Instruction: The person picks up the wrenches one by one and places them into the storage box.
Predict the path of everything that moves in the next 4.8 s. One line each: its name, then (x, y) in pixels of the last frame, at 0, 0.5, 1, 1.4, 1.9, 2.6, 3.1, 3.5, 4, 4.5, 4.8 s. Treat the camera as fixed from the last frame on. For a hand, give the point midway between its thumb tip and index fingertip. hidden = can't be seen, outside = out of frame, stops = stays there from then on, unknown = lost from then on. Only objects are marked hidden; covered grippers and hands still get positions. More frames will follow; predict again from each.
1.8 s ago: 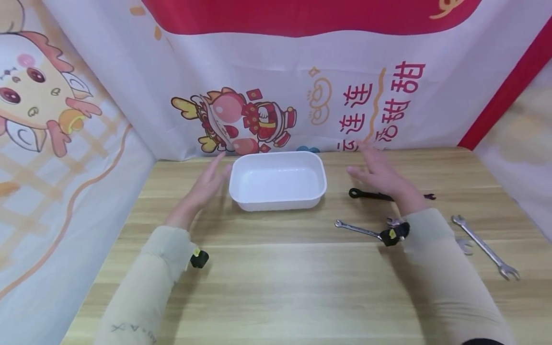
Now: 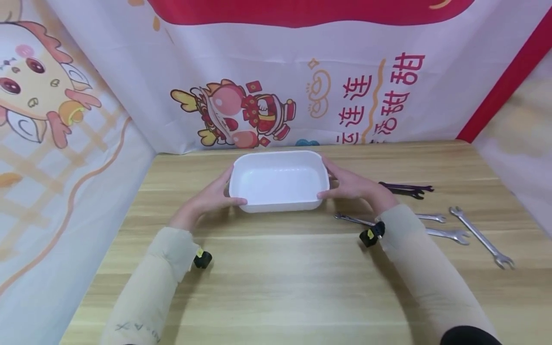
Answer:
white plastic storage box: (279, 181) (279, 193) (280, 206) (279, 213) (279, 219) (278, 224) stops
right hand: (312, 173) (317, 187) (319, 201) (321, 209) (322, 214) (323, 218) (334, 216) (348, 216) (353, 224) (354, 227) (351, 224)

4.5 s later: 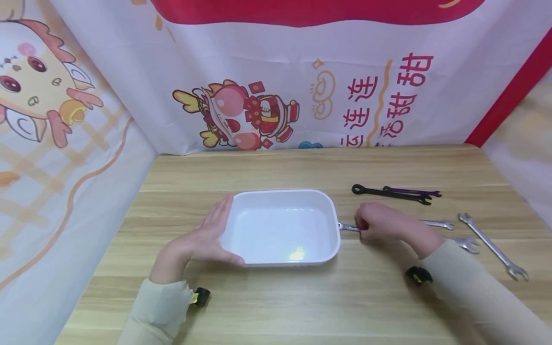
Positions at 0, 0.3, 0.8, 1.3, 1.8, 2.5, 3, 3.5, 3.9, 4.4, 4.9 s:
small silver wrench: (363, 230) (363, 227) (363, 229) (364, 223) (365, 212) (361, 202) (344, 199) (322, 208) (305, 214) (291, 229) (288, 244)
right hand: (357, 233) (355, 229) (356, 230) (355, 224) (356, 212) (352, 201) (335, 199) (311, 210) (295, 216) (284, 232) (282, 245)

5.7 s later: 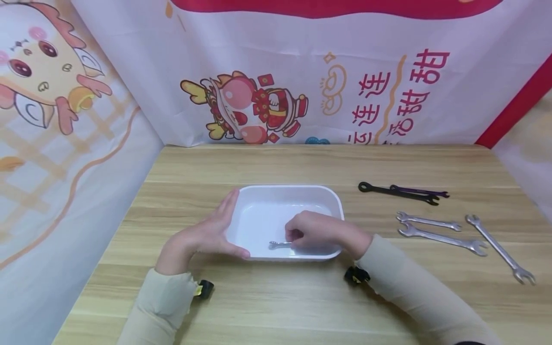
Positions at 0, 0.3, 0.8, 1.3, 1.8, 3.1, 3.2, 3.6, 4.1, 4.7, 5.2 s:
right hand: (289, 245) (289, 244) (290, 240) (297, 236) (311, 228) (396, 213) (401, 214) (415, 218) (416, 227) (416, 234) (417, 238)

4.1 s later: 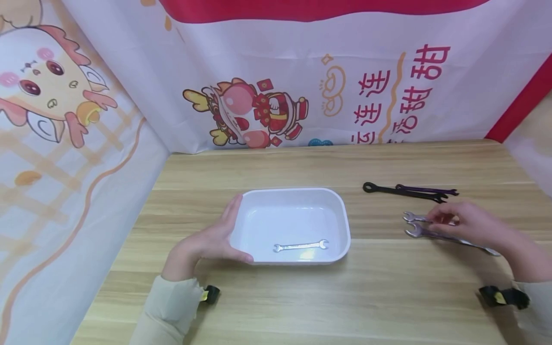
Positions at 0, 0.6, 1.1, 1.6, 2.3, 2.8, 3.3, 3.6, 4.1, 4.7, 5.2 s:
large silver open-end wrench: (451, 239) (451, 239) (449, 238) (449, 241) (447, 239) (446, 236) (440, 231) (433, 227) (420, 221) (402, 213) (383, 206)
right hand: (423, 227) (423, 234) (425, 238) (426, 240) (421, 234) (416, 228) (410, 222) (403, 219) (391, 214) (375, 208) (355, 203)

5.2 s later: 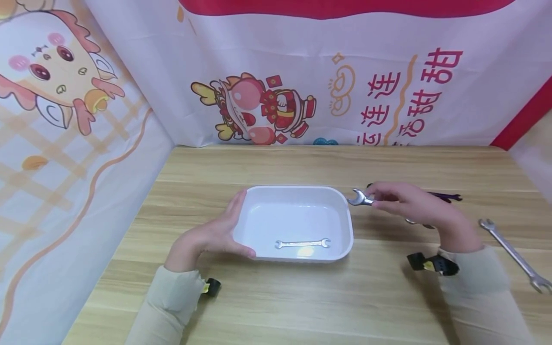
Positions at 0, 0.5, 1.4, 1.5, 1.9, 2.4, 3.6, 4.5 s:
large silver open-end wrench: (391, 208) (368, 207) (330, 212) (324, 212) (308, 216) (305, 224) (303, 232) (301, 234)
right hand: (360, 203) (337, 203) (300, 210) (295, 209) (280, 216) (278, 224) (287, 234) (302, 226)

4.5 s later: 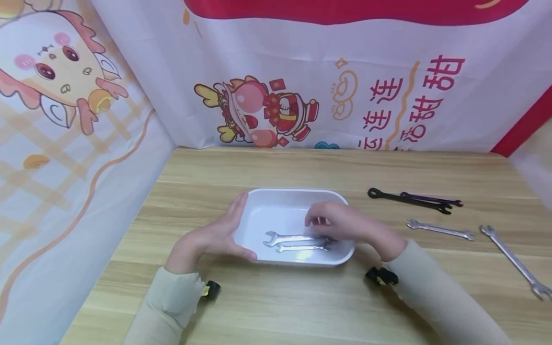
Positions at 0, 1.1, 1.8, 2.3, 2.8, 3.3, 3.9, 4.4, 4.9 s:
right hand: (303, 229) (378, 208) (427, 201) (427, 212) (426, 222) (425, 227) stops

